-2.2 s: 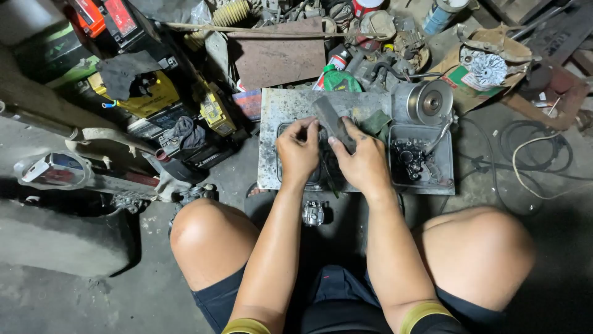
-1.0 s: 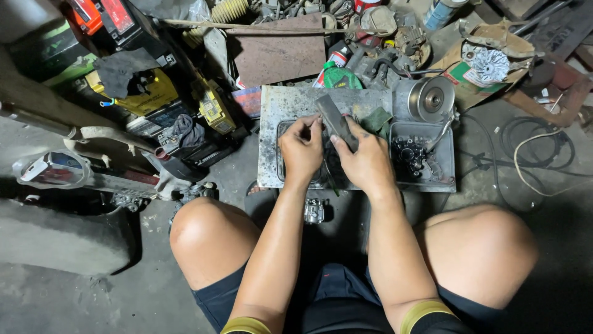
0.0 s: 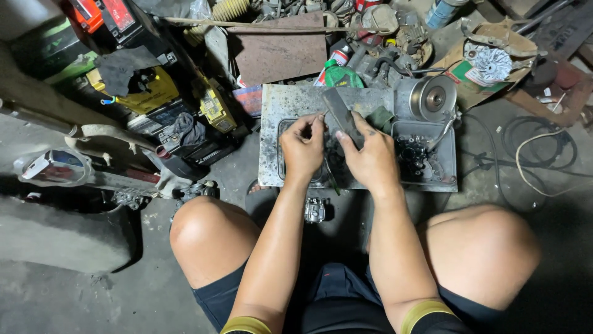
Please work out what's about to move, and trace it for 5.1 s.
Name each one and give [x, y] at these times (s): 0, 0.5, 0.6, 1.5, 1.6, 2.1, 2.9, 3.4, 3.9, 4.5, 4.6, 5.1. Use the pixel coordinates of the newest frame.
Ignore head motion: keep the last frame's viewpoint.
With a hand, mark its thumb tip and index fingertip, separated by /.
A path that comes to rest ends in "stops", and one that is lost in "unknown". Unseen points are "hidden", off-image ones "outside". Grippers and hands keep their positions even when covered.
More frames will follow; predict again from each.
flat grey metal file: [342, 116] [336, 119] [337, 120] [342, 118] [341, 118] [339, 118] [377, 104] [354, 111] [350, 113] [347, 116] [348, 114] [361, 110]
small metal pin: [324, 113] [323, 117] [322, 116] [322, 118] [324, 117] [324, 118] [337, 116] [340, 119] [333, 119] [328, 128] [330, 128] [339, 127]
left hand: [319, 117]/[324, 116] [318, 120]/[324, 117] [318, 118]/[324, 115] [316, 119]/[322, 117] [319, 120]/[323, 117] [325, 122]/[327, 119] [333, 117]/[337, 113] [334, 122]/[338, 115] [334, 123]/[339, 119] [322, 115]/[326, 112] [315, 114]/[319, 109] [339, 129]/[341, 123]
right hand: [341, 133]/[350, 113] [339, 136]/[347, 116] [340, 135]/[347, 116] [342, 134]/[351, 118] [342, 134]/[350, 117] [342, 136]/[350, 118] [354, 127]/[361, 124] [336, 133]/[340, 127] [335, 131]/[337, 128] [337, 135]/[337, 132] [337, 140]/[337, 135] [346, 135]/[343, 136]

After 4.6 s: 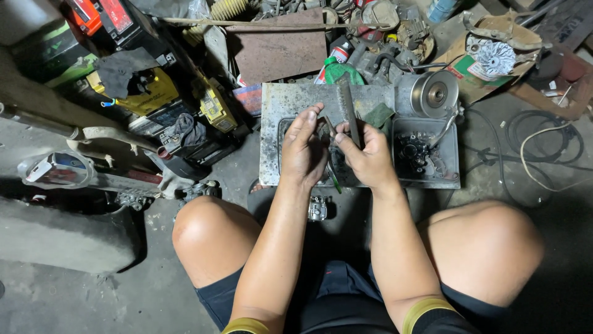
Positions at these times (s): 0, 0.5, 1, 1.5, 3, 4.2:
flat grey metal file: [348, 111] [361, 107] [356, 109] [339, 111] [337, 122] [338, 121]
small metal pin: [330, 126] [339, 124] [326, 111] [328, 118] [318, 117] [321, 118]
left hand: [315, 113]/[319, 107] [339, 127]/[341, 121] [329, 115]/[329, 110] [328, 121]/[331, 116] [317, 120]/[324, 119] [319, 121]/[327, 123]
right hand: [337, 138]/[337, 133] [347, 133]/[344, 133] [340, 125]/[340, 122] [346, 120]/[346, 99] [344, 133]/[345, 117] [345, 133]/[345, 114]

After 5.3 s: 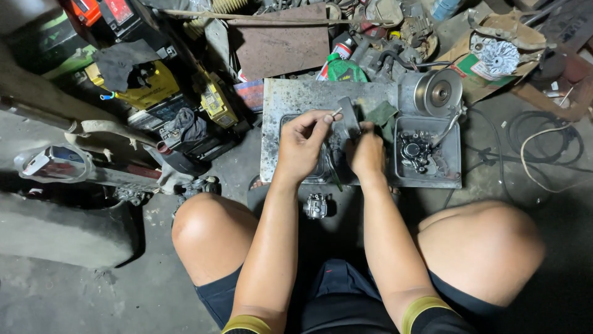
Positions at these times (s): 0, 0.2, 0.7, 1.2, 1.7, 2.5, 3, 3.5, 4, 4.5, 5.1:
flat grey metal file: [350, 121] [349, 120] [334, 115] [334, 116] [338, 116] [338, 116] [338, 116] [338, 116] [337, 115] [342, 83] [332, 111]
small metal pin: [336, 112] [319, 106] [312, 108] [313, 105] [333, 110] [370, 119] [342, 104] [322, 109] [311, 115] [307, 107] [313, 108]
left hand: [330, 114]/[340, 113] [312, 110]/[322, 107] [307, 113]/[312, 108] [311, 113]/[310, 103] [323, 112]/[318, 104] [383, 124]/[370, 102] [350, 106]/[345, 102] [330, 109]/[327, 105] [316, 116]/[315, 110] [306, 110]/[307, 107] [311, 109]/[313, 108]
right hand: [350, 143]/[359, 132] [352, 147]/[360, 128] [341, 126]/[347, 118] [331, 139]/[337, 127] [353, 110]/[354, 106] [374, 123]/[373, 123] [361, 131]/[366, 125] [342, 136]/[350, 140] [336, 134]/[344, 130] [357, 110]/[355, 96] [345, 140]/[336, 110]

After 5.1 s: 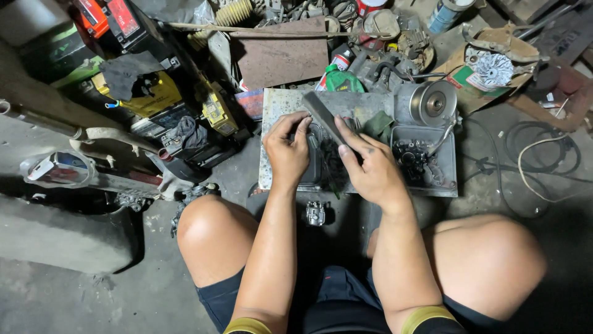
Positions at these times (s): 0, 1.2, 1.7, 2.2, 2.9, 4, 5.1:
flat grey metal file: [326, 119] [336, 122] [332, 123] [336, 120] [343, 128] [383, 97] [336, 129]
small metal pin: [309, 116] [319, 124] [323, 130] [318, 118] [318, 115] [333, 127] [313, 119]
left hand: [308, 116]/[310, 115] [320, 123]/[323, 120] [326, 132]/[328, 129] [319, 120]/[321, 119] [314, 118]/[317, 118] [332, 126]/[338, 126] [309, 121]/[315, 115]
right hand: [341, 146]/[332, 118] [351, 145]/[341, 122] [348, 147]/[337, 127] [352, 146]/[342, 117] [362, 151]/[350, 126] [388, 127]/[390, 93] [349, 134]/[346, 137]

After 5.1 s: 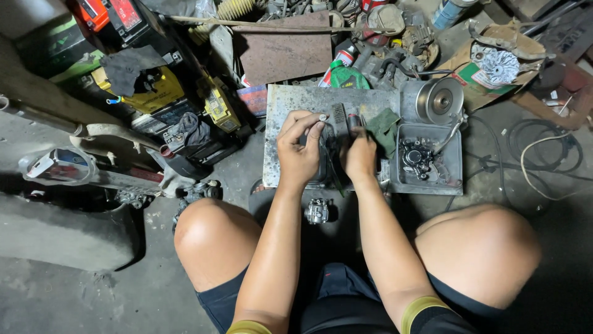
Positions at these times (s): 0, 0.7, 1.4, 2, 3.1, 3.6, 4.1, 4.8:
small metal pin: [322, 118] [360, 135] [418, 153] hidden hidden hidden hidden hidden
metal carburetor body: [416, 157] [416, 157] [416, 157] [416, 157] [416, 157] [422, 157] [421, 157] [446, 141]
left hand: [319, 119]/[325, 113] [357, 136]/[360, 132] [364, 142]/[363, 139] [368, 148]/[365, 147] stops
right hand: [355, 131]/[351, 135] [363, 137]/[365, 129] [421, 155]/[423, 151] [413, 171]/[411, 165] [416, 164]/[431, 148] [407, 167]/[429, 148] [407, 162]/[429, 149] [424, 146]/[451, 136]

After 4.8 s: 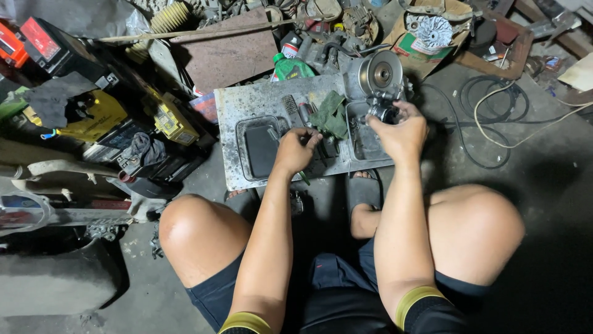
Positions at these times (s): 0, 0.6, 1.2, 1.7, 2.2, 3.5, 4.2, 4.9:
metal carburetor body: [383, 110] [341, 120] [312, 133] [311, 119] [310, 119] [305, 150] [288, 138] [269, 124]
left hand: [319, 135]/[317, 136] [304, 113]/[323, 118] [283, 108]/[312, 123] [306, 133]/[305, 129] [298, 128]/[294, 115] [284, 115]/[310, 144] [255, 126]/[301, 121] [244, 120]/[271, 111]
right hand: [369, 120]/[393, 106] [342, 126]/[349, 114] [311, 148]/[316, 121] [307, 131]/[322, 111] [305, 129]/[318, 111] [311, 163]/[306, 118] [328, 126]/[327, 115] [369, 124]/[372, 120]

